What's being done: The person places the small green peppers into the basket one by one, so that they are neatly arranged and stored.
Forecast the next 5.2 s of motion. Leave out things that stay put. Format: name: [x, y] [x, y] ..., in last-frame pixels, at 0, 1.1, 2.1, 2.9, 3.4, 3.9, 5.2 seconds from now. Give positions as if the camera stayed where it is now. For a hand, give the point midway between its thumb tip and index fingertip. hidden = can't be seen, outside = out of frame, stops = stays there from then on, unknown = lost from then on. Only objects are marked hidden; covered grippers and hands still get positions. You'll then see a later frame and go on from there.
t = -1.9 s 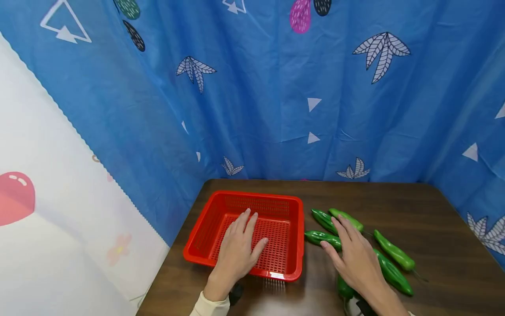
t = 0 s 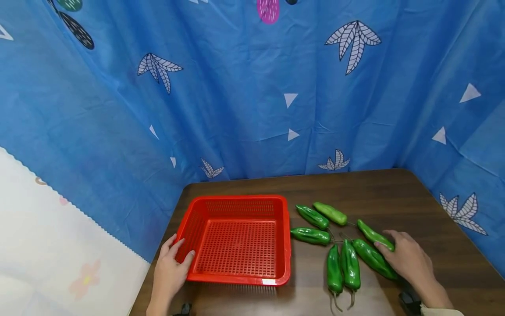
slender light green pepper: [377, 238] [380, 238] [333, 202] [267, 183] [232, 185] [221, 202] [227, 226]
right hand: [385, 240] [388, 238] [344, 203] [277, 184] [239, 187] [227, 204] [231, 229]

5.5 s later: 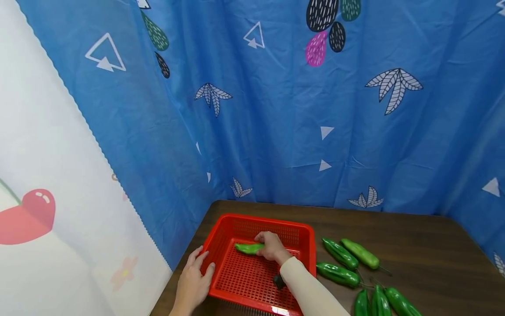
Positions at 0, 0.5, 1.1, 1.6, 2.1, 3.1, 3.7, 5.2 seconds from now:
plump light green pepper: [361, 254] [361, 254] [361, 254] [361, 254] [361, 254] [361, 251] [363, 251] [336, 205]
right hand: [255, 250] [250, 232] [278, 202] [341, 201] [368, 225] [366, 255] [367, 255] [343, 206]

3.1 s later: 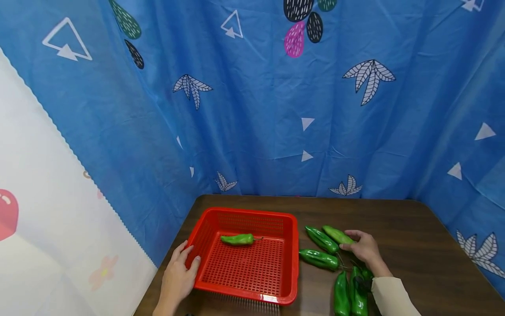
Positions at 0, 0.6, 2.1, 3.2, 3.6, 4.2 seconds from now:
plump light green pepper: [339, 236] [341, 235] [317, 193] [241, 220] [231, 239] [225, 253]
right hand: [345, 240] [346, 239] [323, 195] [245, 223] [234, 242] [229, 253]

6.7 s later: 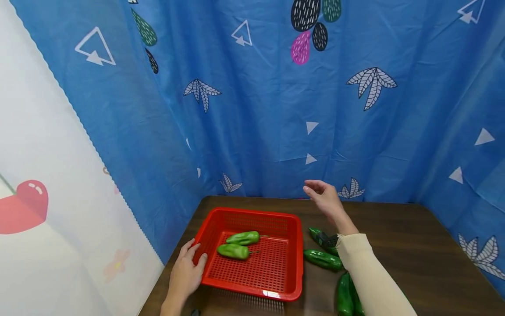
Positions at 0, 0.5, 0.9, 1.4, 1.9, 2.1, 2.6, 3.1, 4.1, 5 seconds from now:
small dark green pepper: [320, 237] [320, 237] [320, 237] [320, 237] [322, 241] [321, 240] [321, 236] [321, 224] [259, 208] [230, 244]
right hand: [305, 186] [341, 201] [337, 222] [333, 234] [327, 242] [326, 243] [327, 240] [325, 228] [264, 211] [233, 247]

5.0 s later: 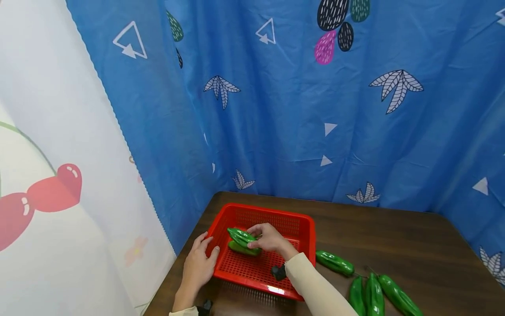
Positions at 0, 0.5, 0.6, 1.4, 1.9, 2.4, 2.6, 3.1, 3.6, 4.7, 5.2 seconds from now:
small dark green pepper: [243, 239] [242, 250] [241, 250] [241, 262] [242, 263] stops
right hand: [246, 243] [245, 254] [245, 255] [246, 264] [248, 264] [253, 237] [262, 221] [306, 200] [336, 228] [335, 264] [337, 261]

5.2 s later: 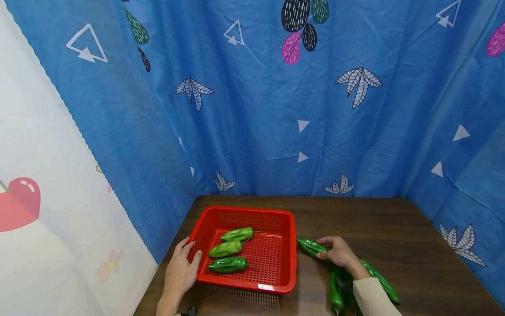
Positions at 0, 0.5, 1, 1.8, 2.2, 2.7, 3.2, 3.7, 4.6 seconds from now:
small dark green pepper: [314, 248] [317, 240] [309, 217] [251, 209] [236, 225] [227, 240] [225, 249] [224, 255] [227, 259]
right hand: [317, 252] [321, 244] [314, 221] [254, 212] [238, 227] [229, 244] [227, 253] [227, 256] [229, 249]

